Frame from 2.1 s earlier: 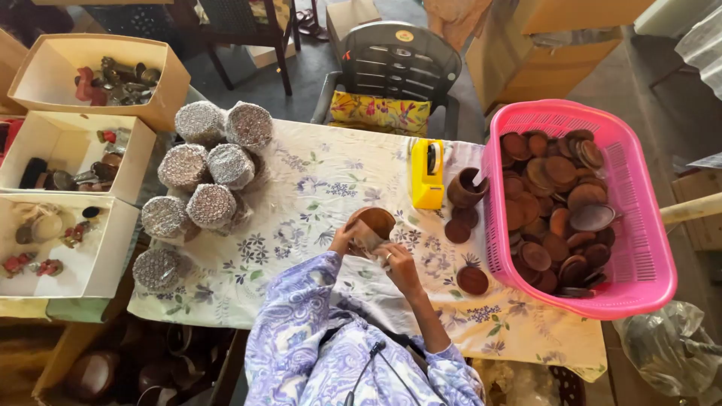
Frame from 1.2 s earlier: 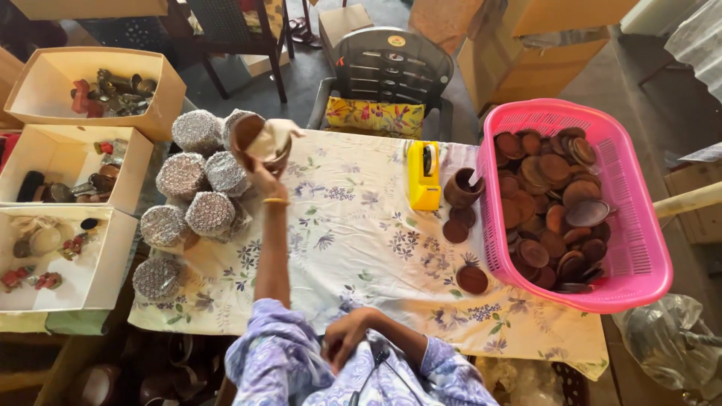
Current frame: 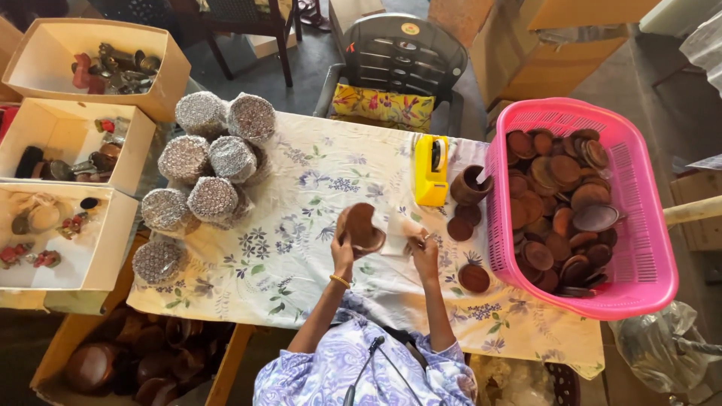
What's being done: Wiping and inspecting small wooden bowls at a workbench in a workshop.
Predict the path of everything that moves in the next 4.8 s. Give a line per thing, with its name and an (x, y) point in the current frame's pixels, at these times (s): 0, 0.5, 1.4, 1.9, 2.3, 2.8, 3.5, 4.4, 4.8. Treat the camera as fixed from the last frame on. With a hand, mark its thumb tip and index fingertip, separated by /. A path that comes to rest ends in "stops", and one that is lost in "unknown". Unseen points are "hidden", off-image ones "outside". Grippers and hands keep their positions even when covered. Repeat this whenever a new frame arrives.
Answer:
notched brown wooden bowl: (360, 228) (357, 232) (374, 227) (374, 229) (382, 230) stops
small white wiping cloth: (399, 233) (404, 234) (378, 241) (388, 234) (390, 236) (398, 235) (377, 242) (388, 239) (391, 242)
left hand: (349, 230)/(349, 224) (342, 229)/(348, 228) (373, 228)/(363, 215) (384, 253)/(355, 219) (388, 254)/(368, 224) (386, 250)/(359, 217) (377, 254)/(363, 214) (378, 260)/(368, 212) (377, 261)/(375, 214)
right hand: (408, 239)/(407, 232) (408, 235)/(415, 224) (379, 253)/(371, 241) (386, 253)/(379, 238) (386, 253)/(381, 242) (391, 252)/(389, 235) (381, 250)/(372, 238) stops

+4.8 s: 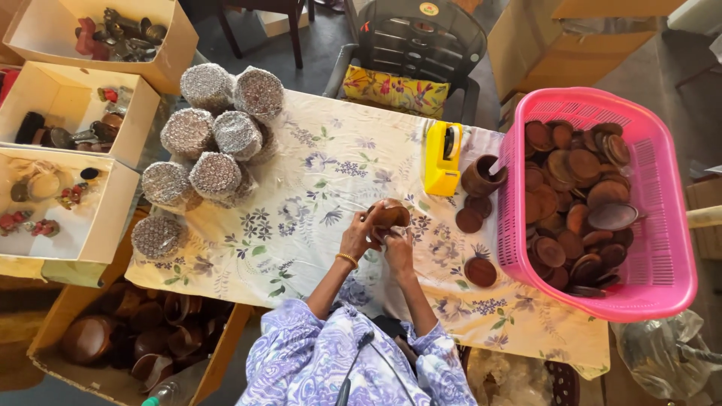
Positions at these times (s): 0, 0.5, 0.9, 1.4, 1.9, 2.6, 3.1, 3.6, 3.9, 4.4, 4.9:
small white wiping cloth: (394, 232) (394, 227) (388, 216) (375, 224) (371, 227) (390, 222) (402, 211) (399, 216) (397, 212) stops
left hand: (378, 250)/(380, 203) (379, 249)/(379, 201) (385, 244)/(366, 200) (383, 239)/(374, 208) (370, 231)/(363, 204) (383, 239)/(360, 202) (374, 239)/(383, 206) (380, 243)/(394, 208) (382, 235)/(384, 198) (384, 240)/(386, 201) (381, 244)/(390, 206)
right hand: (381, 241)/(374, 229) (390, 239)/(386, 234) (388, 228)/(389, 212) (380, 235)/(372, 217) (372, 238)/(365, 222) (395, 234)/(387, 216) (396, 221)/(395, 210) (403, 216)/(403, 201) (397, 221)/(395, 202) (401, 223)/(400, 203) (403, 221)/(405, 201)

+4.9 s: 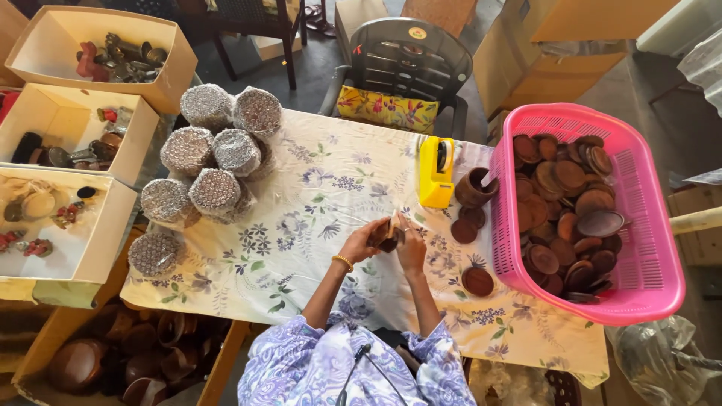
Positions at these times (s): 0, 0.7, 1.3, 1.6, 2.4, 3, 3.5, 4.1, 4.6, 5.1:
small white wiping cloth: (397, 220) (395, 221) (396, 233) (402, 240) (397, 231) (390, 228) (388, 229) (389, 228) (399, 235) (375, 225)
left hand: (379, 254)/(387, 216) (374, 246)/(381, 219) (362, 244)/(375, 215) (370, 244)/(359, 240) (393, 260)/(386, 245) (381, 266)/(384, 246) (373, 260)/(377, 245) (372, 264)/(376, 249) (380, 248)/(379, 242) (374, 245)/(373, 246)
right hand: (399, 231)/(401, 211) (396, 231)/(396, 214) (399, 233)/(401, 226) (407, 237)/(412, 232) (405, 233)/(402, 220) (393, 233)/(393, 217) (390, 235)/(391, 216) (387, 229)/(390, 216) (399, 229)/(404, 232) (367, 235)/(373, 220)

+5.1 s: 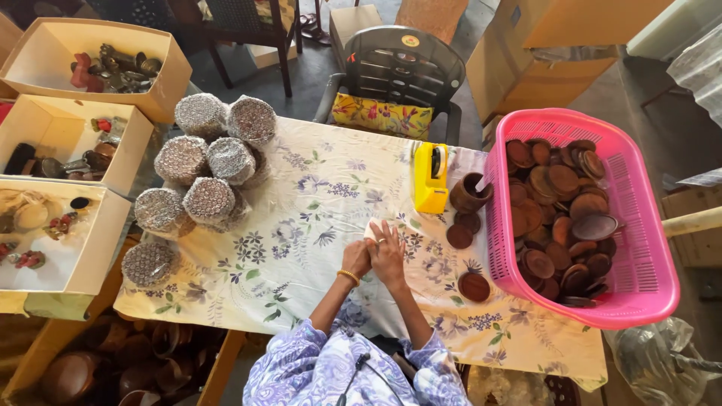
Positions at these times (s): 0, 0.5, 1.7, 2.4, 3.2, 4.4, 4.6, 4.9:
notched brown wooden bowl: (373, 246) (377, 248) (381, 252) (383, 249) (387, 251) (384, 237) stops
small white wiping cloth: (373, 229) (380, 232) (390, 231) (386, 230) (404, 232) (397, 225) (388, 223) (397, 224)
left hand: (374, 249)/(372, 250) (383, 259)/(374, 259) (382, 261)/(376, 261) (389, 255)/(387, 251) (387, 264)/(389, 262) (385, 250)/(381, 251) (387, 249)/(383, 251) (386, 258)/(380, 256)
right hand: (366, 239)/(371, 224) (376, 239)/(380, 223) (392, 230)/(383, 230) (383, 238)/(379, 228) (402, 234)/(398, 233) (387, 233)/(390, 220) (380, 232)/(379, 218) (398, 221)/(389, 215)

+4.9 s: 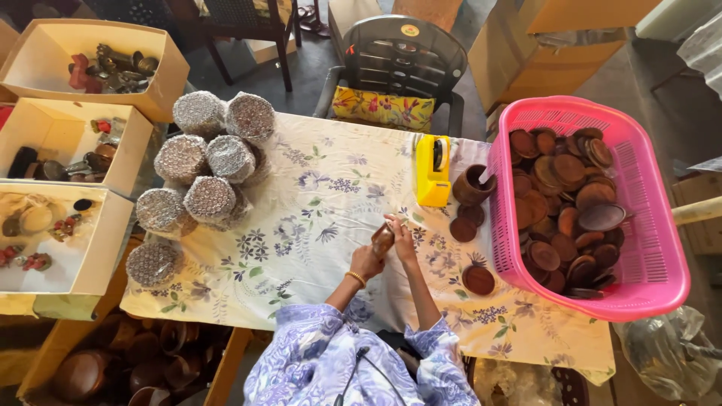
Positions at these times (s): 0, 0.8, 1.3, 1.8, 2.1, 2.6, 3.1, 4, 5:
notched brown wooden bowl: (382, 239) (380, 244) (373, 233) (363, 239) (368, 242) (373, 233) (388, 245) (382, 239) (371, 232)
small white wiping cloth: (393, 223) (393, 235) (367, 233) (358, 230) (384, 232) (375, 227) (402, 228) (389, 226) (383, 233)
left hand: (383, 257)/(377, 255) (371, 264)/(369, 260) (381, 249)/(383, 236) (374, 259)/(372, 243) (376, 266)/(375, 254) (380, 256)/(382, 252) (380, 259)/(379, 261) (379, 240)/(379, 249) (358, 232)/(368, 230)
right hand: (394, 219)/(384, 214) (393, 225)/(380, 223) (365, 241)/(366, 223) (352, 242)/(350, 224) (383, 237)/(386, 221) (368, 236)/(370, 217) (400, 230)/(398, 221) (376, 235)/(387, 217) (381, 242)/(383, 225)

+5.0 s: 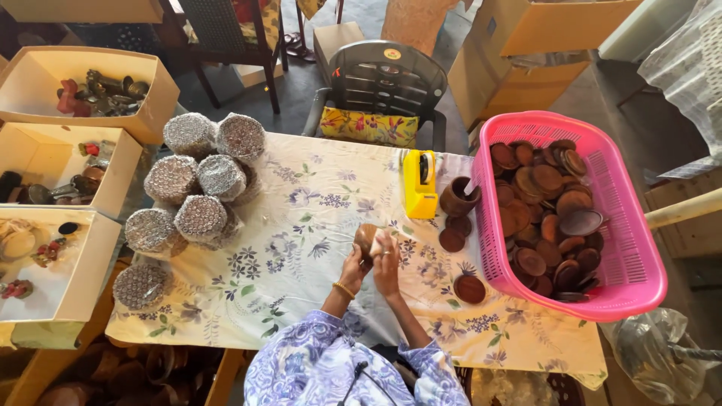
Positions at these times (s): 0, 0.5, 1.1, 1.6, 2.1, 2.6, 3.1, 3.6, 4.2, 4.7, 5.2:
notched brown wooden bowl: (368, 244) (378, 237) (373, 244) (376, 241) (375, 255) (377, 252) (376, 244) (371, 241) (379, 267) (370, 264) (367, 258)
small white wiping cloth: (380, 242) (385, 227) (376, 235) (381, 231) (376, 237) (378, 235) (382, 232) (375, 236) (387, 237) (381, 241) (374, 238)
left hand: (355, 243)/(365, 241) (386, 268)/(382, 255) (363, 233)/(369, 237) (373, 233)/(374, 232) (368, 256)/(371, 266) (372, 250)/(372, 254) (372, 231)/(375, 235) (381, 264)/(380, 253) (380, 276)/(382, 268) (362, 274)/(371, 261) (363, 270)/(368, 262)
right hand: (379, 251)/(380, 235) (384, 231)/(383, 218) (371, 243)/(371, 228) (377, 243)/(376, 228) (378, 236)/(373, 229) (379, 242)/(378, 229) (376, 241)/(378, 224) (372, 249)/(374, 230) (382, 243)/(381, 232) (378, 243)/(374, 234) (369, 247)/(372, 227)

